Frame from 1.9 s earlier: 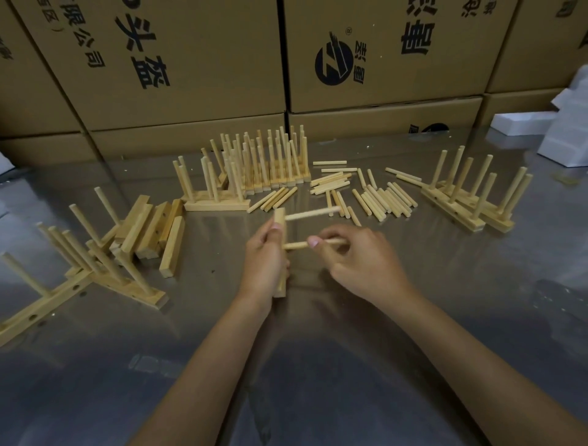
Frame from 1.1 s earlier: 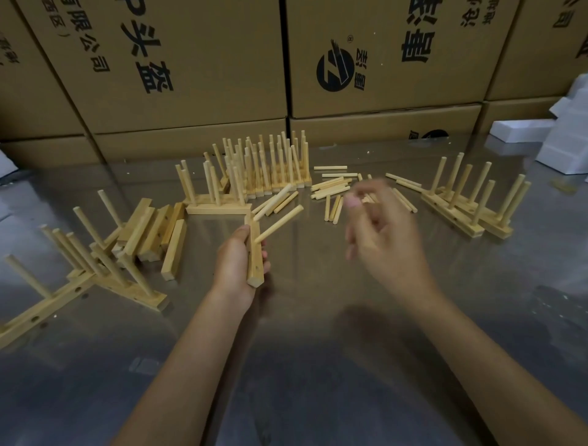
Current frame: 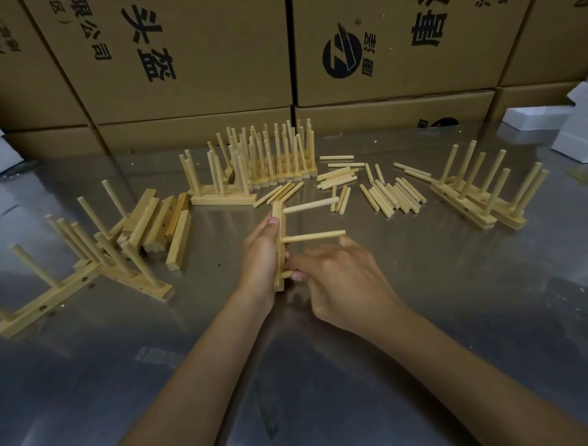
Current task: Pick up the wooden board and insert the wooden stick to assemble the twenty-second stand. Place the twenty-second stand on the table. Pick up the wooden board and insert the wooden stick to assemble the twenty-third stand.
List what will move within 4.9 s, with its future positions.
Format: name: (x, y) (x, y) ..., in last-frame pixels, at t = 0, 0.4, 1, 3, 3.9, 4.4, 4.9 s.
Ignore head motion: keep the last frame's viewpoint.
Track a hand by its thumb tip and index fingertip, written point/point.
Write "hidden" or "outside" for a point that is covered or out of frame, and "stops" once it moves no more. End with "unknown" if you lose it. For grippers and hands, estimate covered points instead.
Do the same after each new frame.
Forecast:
wooden board with holes: (278, 246) (277, 248) (261, 237) (221, 190) stops
wooden board with holes: (179, 240) (179, 240) (179, 240) hidden (257, 239) (261, 240) (287, 250)
wooden stick: (314, 236) (313, 241) (288, 212) (213, 166) stops
wooden stick: (290, 274) (288, 276) (292, 245) (226, 173) stops
wooden stick: (345, 200) (345, 200) (345, 200) (345, 200) (343, 203) (344, 224) (320, 220)
left hand: (273, 220)/(280, 211) (271, 222)/(276, 214) (248, 215)/(251, 208) (217, 210)/(208, 190) (252, 201)/(272, 221) (259, 204)/(277, 223) (298, 211)/(312, 202)
right hand: (306, 274)/(290, 275) (294, 272)/(292, 278) (300, 234)/(316, 245) (221, 223)/(219, 234) (331, 212)/(342, 185) (350, 232)/(349, 236) (331, 229)/(322, 227)

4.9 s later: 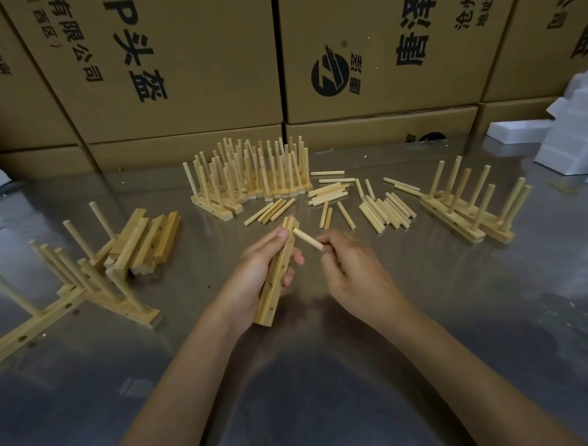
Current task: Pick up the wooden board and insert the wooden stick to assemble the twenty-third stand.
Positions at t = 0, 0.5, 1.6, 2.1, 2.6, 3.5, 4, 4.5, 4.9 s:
wooden board with holes: (277, 271) (282, 284) (252, 269) (256, 271) (274, 278) (242, 266) (239, 267) (241, 265) (250, 266)
wooden stick: (310, 240) (320, 251) (263, 217) (284, 220) (318, 239) (259, 218) (255, 220) (262, 219) (272, 215)
wooden stick: (346, 215) (346, 215) (340, 216) (355, 210) (290, 274) (269, 241) (263, 241) (268, 240) (279, 243)
wooden stick: (370, 218) (370, 218) (370, 218) (370, 218) (370, 218) (370, 218) (352, 221) (270, 279) (274, 286)
left hand: (288, 231)/(301, 221) (302, 244)/(312, 226) (243, 234)/(263, 243) (255, 232)/(271, 245) (283, 236)/(300, 250) (232, 229)/(249, 237) (230, 232)/(250, 241) (234, 231)/(255, 240) (241, 229)/(263, 234)
right hand: (321, 248)/(312, 247) (328, 256)/(328, 262) (359, 221)/(358, 225) (345, 211)/(337, 210) (297, 274)/(288, 272) (348, 226)/(345, 223) (373, 236)/(365, 233) (304, 273)/(270, 267) (279, 282)/(271, 283)

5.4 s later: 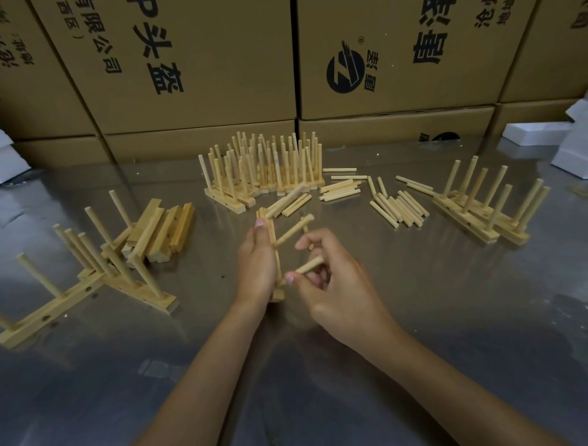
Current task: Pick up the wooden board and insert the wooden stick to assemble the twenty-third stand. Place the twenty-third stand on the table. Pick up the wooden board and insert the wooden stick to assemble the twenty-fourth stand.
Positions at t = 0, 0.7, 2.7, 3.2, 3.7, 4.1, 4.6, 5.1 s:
wooden board with holes: (275, 256) (257, 235) (236, 208) stops
wooden board with holes: (169, 232) (169, 232) (159, 239) (192, 191) (270, 250) (270, 250) (285, 262) (311, 276)
wooden stick: (286, 201) (234, 200) (211, 181) stops
wooden stick: (294, 230) (252, 209) (230, 185) stops
wooden stick: (305, 269) (271, 225) (251, 190) stops
darker wooden stick: (308, 235) (308, 235) (308, 235) (308, 235) (320, 248) (328, 257) (355, 236) (373, 236)
left hand: (256, 218)/(272, 219) (231, 245)/(232, 238) unknown
right hand: (286, 276)/(292, 253) (272, 249)/(280, 248) (153, 234)/(164, 231) (213, 206)/(198, 200) (308, 243)/(310, 218) (349, 260)/(344, 255) (365, 253)/(359, 234) (347, 240)/(361, 239)

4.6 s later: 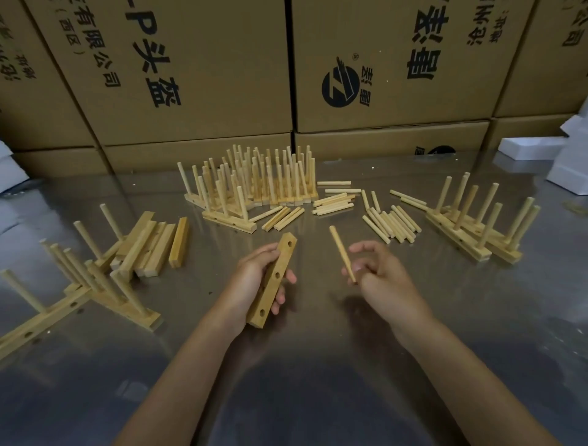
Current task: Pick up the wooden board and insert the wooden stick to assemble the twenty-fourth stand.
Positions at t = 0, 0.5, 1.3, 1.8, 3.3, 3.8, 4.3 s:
wooden board with holes: (273, 280) (297, 295) (302, 295) (296, 291) (267, 271) (276, 273) (286, 280)
darker wooden stick: (343, 254) (356, 255) (360, 266) (340, 263) (307, 227) (319, 227) (335, 240)
wooden stick: (376, 229) (376, 229) (376, 229) (376, 229) (350, 227) (308, 269) (313, 280)
left hand: (274, 251)/(286, 243) (310, 268)/(326, 245) (312, 265)/(323, 242) (307, 261)/(320, 237) (270, 243)/(286, 253) (280, 243)/(296, 254) (291, 248)/(303, 260)
right hand: (354, 271)/(347, 252) (334, 259)/(347, 258) (337, 262)/(348, 266) (333, 265)/(330, 265) (374, 218)/(380, 219) (302, 273)/(287, 251) (301, 284)/(299, 281)

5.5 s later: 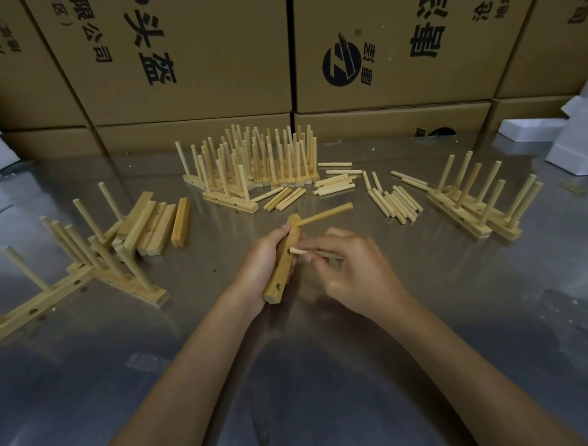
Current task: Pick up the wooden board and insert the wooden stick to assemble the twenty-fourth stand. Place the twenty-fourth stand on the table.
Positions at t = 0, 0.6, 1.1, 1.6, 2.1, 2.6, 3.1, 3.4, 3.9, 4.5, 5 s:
wooden board with holes: (284, 259) (296, 267) (292, 262) (238, 240) (244, 238) (269, 239) (279, 244) (274, 237) (269, 229) (229, 208) (217, 199)
darker wooden stick: (325, 214) (339, 228) (338, 229) (232, 184) (243, 184) (306, 206) (316, 207) (309, 200) (263, 179) (208, 181) (193, 172)
wooden stick: (312, 253) (319, 263) (305, 258) (237, 208) (246, 207) (302, 233) (311, 239) (307, 231) (284, 201) (228, 187) (214, 177)
wooden stick: (293, 200) (293, 200) (293, 200) (293, 200) (291, 220) (279, 265) (285, 275) (299, 266) (308, 223) (249, 190) (235, 180)
left hand: (288, 225)/(309, 240) (297, 230)/(311, 246) (294, 226)/(307, 230) (229, 217)/(253, 210) (234, 220)/(258, 212) (268, 218)/(278, 229) (277, 221)/(287, 230) (270, 214)/(284, 217) (256, 219)/(266, 212) (228, 235)/(216, 212) (231, 231)/(226, 210)
right hand: (309, 254)/(292, 241) (311, 261)/(308, 270) (304, 251)/(307, 253) (313, 221)/(297, 197) (295, 216)/(296, 216) (284, 270)/(272, 262) (293, 273)/(284, 280) (287, 265)/(279, 260) (284, 254)/(293, 252) (249, 212)/(254, 213) (236, 197)/(247, 191)

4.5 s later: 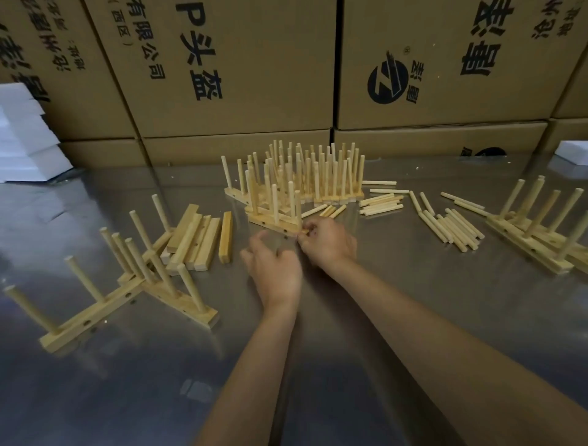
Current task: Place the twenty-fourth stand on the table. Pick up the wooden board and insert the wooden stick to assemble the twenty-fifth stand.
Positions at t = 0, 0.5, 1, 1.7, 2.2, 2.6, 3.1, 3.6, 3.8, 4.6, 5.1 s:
wooden board with holes: (275, 224) (262, 214) stops
orange-toned wooden board with holes: (225, 236) (225, 236) (240, 233) (312, 259) (310, 260) (312, 262) (342, 273) (363, 286) (367, 290) (340, 274) (328, 266)
darker wooden stick: (254, 196) (238, 186) stops
wooden stick: (276, 203) (261, 193) stops
wooden stick: (298, 208) (282, 196) stops
wooden stick: (433, 228) (433, 228) (433, 228) (433, 228) (433, 228) (418, 233) (416, 245) (413, 261) (408, 263) (382, 225) (358, 213)
wooden stick: hidden hidden hidden hidden (471, 233) (471, 233) (471, 233) (471, 233) (471, 233) (449, 230) (417, 232)
left hand: (278, 255)/(265, 230) (281, 250)/(276, 228) (254, 243)/(245, 236) (317, 236)/(322, 239) (310, 234)/(317, 228) (315, 238)/(314, 227) (352, 249)/(367, 247) (385, 261)/(400, 243) (390, 265)/(405, 247) (353, 253)/(369, 255) (336, 247)/(344, 253)
right hand: (296, 230)/(300, 231) (282, 214)/(292, 207) (244, 246)/(244, 242) (329, 274)/(333, 260) (436, 249)/(433, 245) (431, 245)/(433, 251) (425, 233)/(417, 232) (413, 265)/(411, 259) (411, 268)/(411, 264) (454, 241)/(450, 244) (425, 244)/(426, 242)

